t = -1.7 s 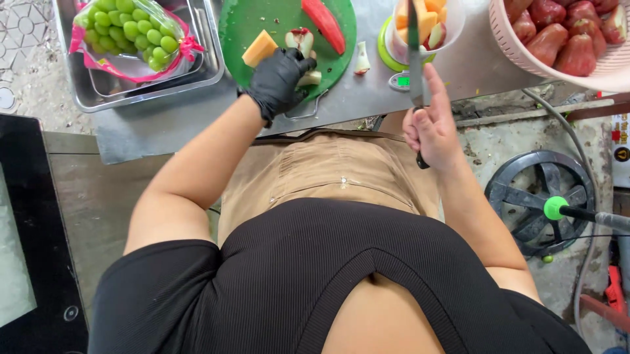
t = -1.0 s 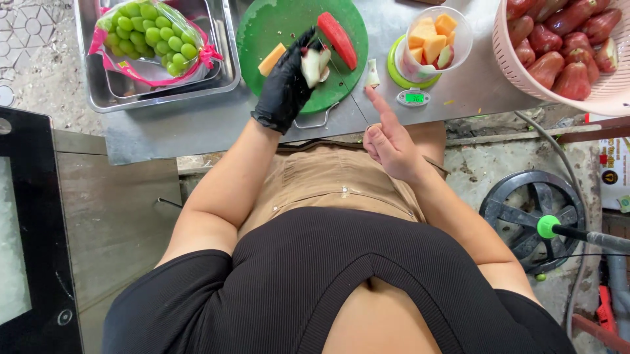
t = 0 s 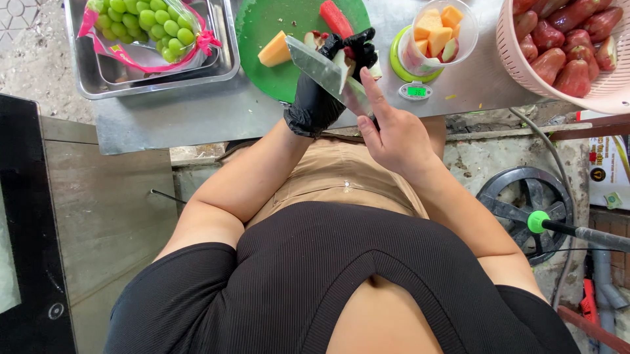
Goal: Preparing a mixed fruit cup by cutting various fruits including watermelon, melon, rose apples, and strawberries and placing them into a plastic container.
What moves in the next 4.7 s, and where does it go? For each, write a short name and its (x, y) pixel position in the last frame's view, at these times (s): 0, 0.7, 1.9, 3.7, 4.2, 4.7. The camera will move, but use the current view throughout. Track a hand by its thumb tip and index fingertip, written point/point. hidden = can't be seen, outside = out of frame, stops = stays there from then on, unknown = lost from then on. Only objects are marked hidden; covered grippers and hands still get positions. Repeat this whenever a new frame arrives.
black-handled kitchen knife: (337, 84) (367, 72) (379, 91) (502, 79) (512, 82) (482, 91)
rose apple wedge: (342, 65) (333, 86) (348, 71) (464, 35) (459, 36) (454, 37)
left hand: (354, 75)/(353, 58) (326, 57)/(345, 52) (341, 85)/(350, 62) (473, 37)/(478, 35) unknown
right hand: (362, 121)/(367, 69) (371, 76)/(362, 52) (386, 90)/(383, 59) (524, 74)/(493, 111) (531, 80)/(501, 100) (494, 93)/(470, 94)

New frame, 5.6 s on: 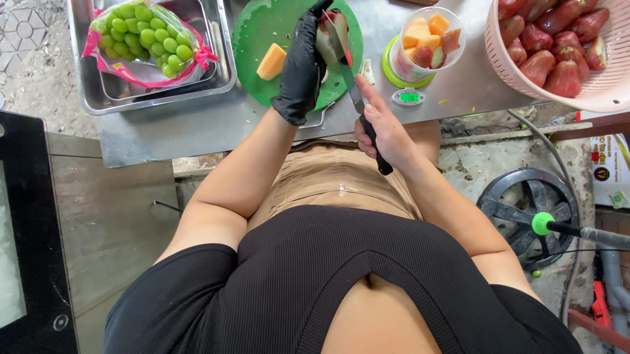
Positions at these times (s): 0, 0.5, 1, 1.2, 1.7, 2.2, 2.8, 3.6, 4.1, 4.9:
black-handled kitchen knife: (354, 93) (338, 89) (328, 74) (326, 77) (305, 94) (300, 83) (298, 61) (372, 72) (351, 80) (435, 71)
rose apple piece: (331, 34) (324, 50) (277, 64) (271, 59) (285, 52) (300, 59) (314, 79) (314, 59) (357, 72) (367, 69)
left hand: (311, 26)/(323, 6) (312, 54)/(314, 32) (262, 49)/(280, 43) (247, 41)/(270, 27) (281, 42)/(293, 31) (289, 50)/(299, 46) (313, 65)/(320, 61) (320, 73)/(320, 60) (344, 82)/(352, 78) (368, 74)/(380, 60)
right hand: (367, 106)/(357, 78) (336, 96)/(339, 62) (340, 66)/(335, 92) (333, 73)/(335, 103) (329, 124)/(334, 77) (325, 113)/(325, 68) (324, 93)/(321, 56) (377, 73)/(367, 87) (371, 108)/(371, 66) (447, 59)/(425, 55)

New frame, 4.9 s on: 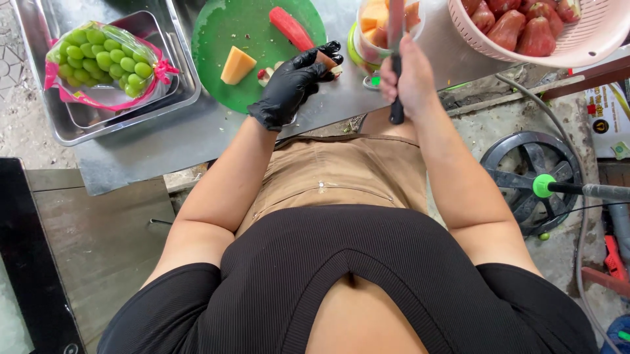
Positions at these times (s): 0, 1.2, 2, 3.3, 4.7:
black-handled kitchen knife: (396, 51) (481, 70) (433, 61) (294, 88) (335, 55)
rose apple piece: (324, 61) (396, 27) stops
rose apple wedge: (267, 75) (267, 75) (267, 75) (278, 47) (283, 80)
left hand: (327, 65)/(338, 49) (405, 32)/(414, 16) (281, 56)/(273, 34) (292, 54)/(289, 40) (277, 62)/(288, 57)
right hand: (404, 38)/(384, 36) (474, 89)/(474, 69) (428, 93)/(437, 58) (320, 120)/(314, 76) (341, 47)/(341, 83)

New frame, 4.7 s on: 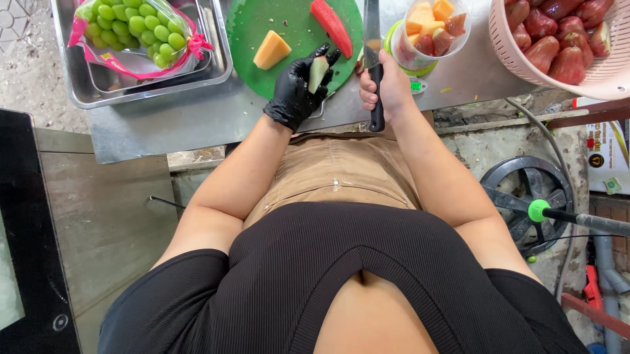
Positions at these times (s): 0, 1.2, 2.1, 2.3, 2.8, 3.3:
black-handled kitchen knife: (374, 57) (376, 83) (456, 63) (469, 58) (480, 34) (477, 26)
rose apple wedge: (318, 74) (358, 58) (422, 39) (436, 42) (437, 42) (440, 45)
left hand: (314, 55)/(325, 52) (353, 73)/(360, 43) (420, 46)/(431, 18) (433, 44)/(444, 27) (431, 41)/(440, 20) (428, 51)/(424, 35)
right hand: (382, 49)/(376, 85) (376, 91)/(377, 53) (467, 38)/(468, 11) (482, 43)/(455, 46) (453, 33)/(476, 6) (445, 34)/(468, 28)

